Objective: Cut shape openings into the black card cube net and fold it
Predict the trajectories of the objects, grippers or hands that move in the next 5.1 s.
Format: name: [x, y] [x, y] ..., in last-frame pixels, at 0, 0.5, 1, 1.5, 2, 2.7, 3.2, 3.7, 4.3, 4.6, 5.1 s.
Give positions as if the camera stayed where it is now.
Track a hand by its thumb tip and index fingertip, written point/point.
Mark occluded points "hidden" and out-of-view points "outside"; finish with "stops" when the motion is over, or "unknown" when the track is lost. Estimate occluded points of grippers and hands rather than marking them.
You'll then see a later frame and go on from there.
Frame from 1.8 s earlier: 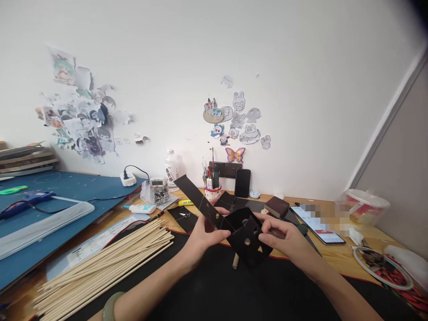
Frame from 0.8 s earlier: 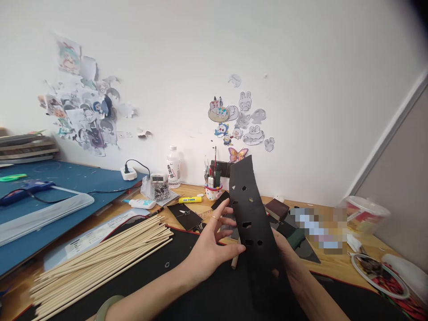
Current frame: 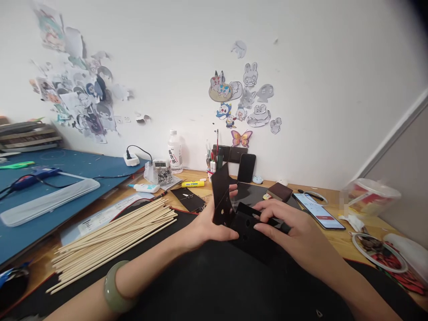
black card cube net with cut-out shapes: [242, 221] [244, 220] [246, 222] [232, 210] [239, 213] [238, 216] [245, 215] [243, 211] [244, 214] stops
left hand: [239, 236]/[236, 184] [260, 261]/[239, 181] [245, 221]/[229, 181] [206, 185]/[205, 185] [211, 199]/[215, 192] [221, 226]/[218, 189] [243, 244]/[229, 188] [236, 213]/[220, 186] [239, 216]/[225, 188] [240, 218]/[228, 188] [240, 218]/[230, 193]
right hand: [260, 222]/[266, 229] [254, 226]/[260, 233] [271, 204]/[261, 191] [242, 243]/[235, 220] [243, 241]/[247, 194] [246, 233]/[256, 193] [259, 216]/[256, 192] [249, 220]/[253, 192] [263, 205]/[262, 204] [261, 207]/[266, 206] [261, 211]/[263, 215]

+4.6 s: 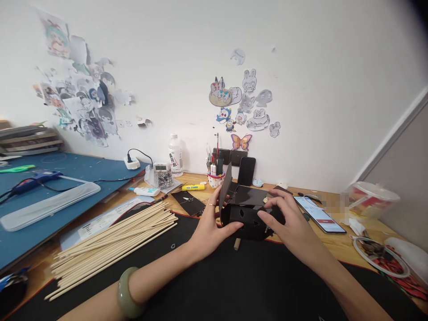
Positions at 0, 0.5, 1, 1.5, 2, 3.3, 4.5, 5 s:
black card cube net with cut-out shapes: [245, 218] [245, 219] [244, 220] [240, 226] [229, 244] [266, 262] [254, 258] [239, 262]
left hand: [240, 222]/[228, 192] [240, 222]/[230, 196] [241, 225]/[229, 189] [222, 200]/[230, 193] [223, 204]/[247, 221] [237, 243]/[239, 238] [230, 219]/[233, 225] [238, 246]/[236, 252]
right hand: [261, 210]/[266, 210] [261, 215]/[263, 218] [260, 217]/[257, 215] [257, 218]/[258, 222] [256, 217]/[254, 210] [286, 210]/[290, 216] [264, 243]/[265, 240] [254, 258]/[251, 253]

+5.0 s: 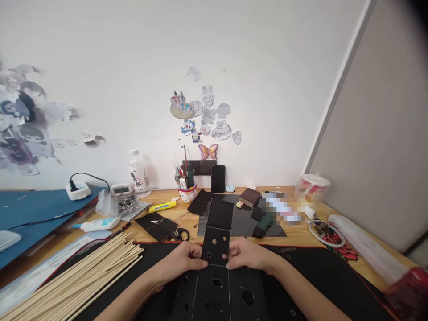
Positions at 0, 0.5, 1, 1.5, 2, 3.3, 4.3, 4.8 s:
black card cube net with cut-out shapes: [214, 281] [220, 278] [218, 278] [217, 284] [216, 278] [219, 278] [208, 260] [210, 283]
left hand: [211, 265]/[210, 270] [217, 269]/[223, 268] [214, 262]/[219, 261] [211, 260]/[213, 262] [188, 224]/[200, 231] [210, 298]/[209, 228] [183, 239]/[194, 226] [192, 238]/[198, 228]
right hand: [229, 271]/[226, 267] [228, 271]/[226, 263] [228, 267]/[226, 261] [227, 263]/[227, 259] [226, 254]/[230, 253] [232, 239]/[233, 225] [246, 233]/[245, 237] [231, 270]/[216, 244]

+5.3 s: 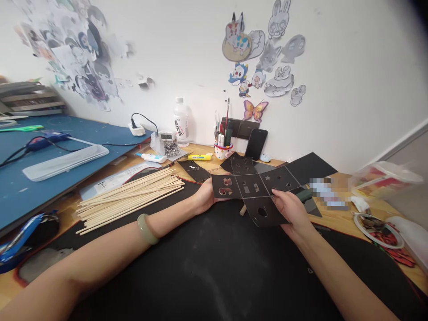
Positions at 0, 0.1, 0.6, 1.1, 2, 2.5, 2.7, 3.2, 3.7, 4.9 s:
black card cube net with cut-out shapes: [254, 187] [254, 185] [252, 193] [256, 182] [260, 192] [257, 196] [258, 196] [256, 188] [244, 193] [246, 192]
left hand: [229, 182]/[234, 178] [238, 198]/[240, 185] unknown
right hand: [270, 190]/[276, 193] [271, 189]/[278, 192] [272, 186]/[260, 175] unknown

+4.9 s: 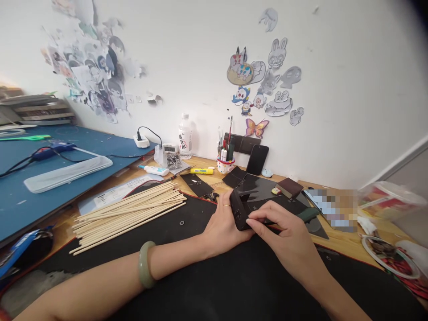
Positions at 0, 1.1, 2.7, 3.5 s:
black card cube net with cut-out shapes: [251, 212] [264, 235] [258, 195] [259, 197]
left hand: [254, 231]/[238, 192] [263, 255]/[255, 208] [255, 228]/[236, 186] [255, 227]/[235, 187]
right hand: [251, 219]/[249, 224] [277, 198]/[271, 195] [266, 198]/[263, 195] [264, 199]/[261, 196]

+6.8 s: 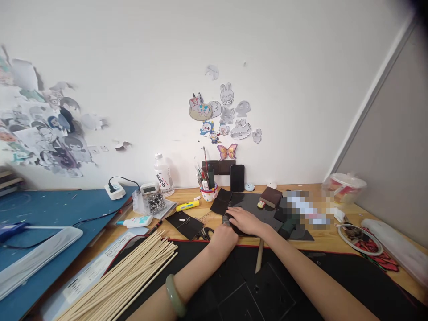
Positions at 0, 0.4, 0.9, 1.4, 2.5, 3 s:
clear plastic pack of black card sheets: [257, 217] [258, 219] [257, 219] [263, 206] [270, 269] [266, 265]
left hand: [240, 243]/[239, 232] [234, 236]/[233, 232] [228, 216]/[231, 222] [235, 171]/[239, 172] [229, 307]/[227, 268] [223, 272]/[225, 274]
right hand: [230, 221]/[227, 214] [235, 211]/[232, 205] [246, 206]/[243, 200] [254, 194]/[252, 190] [287, 240]/[291, 247] [278, 235]/[282, 225]

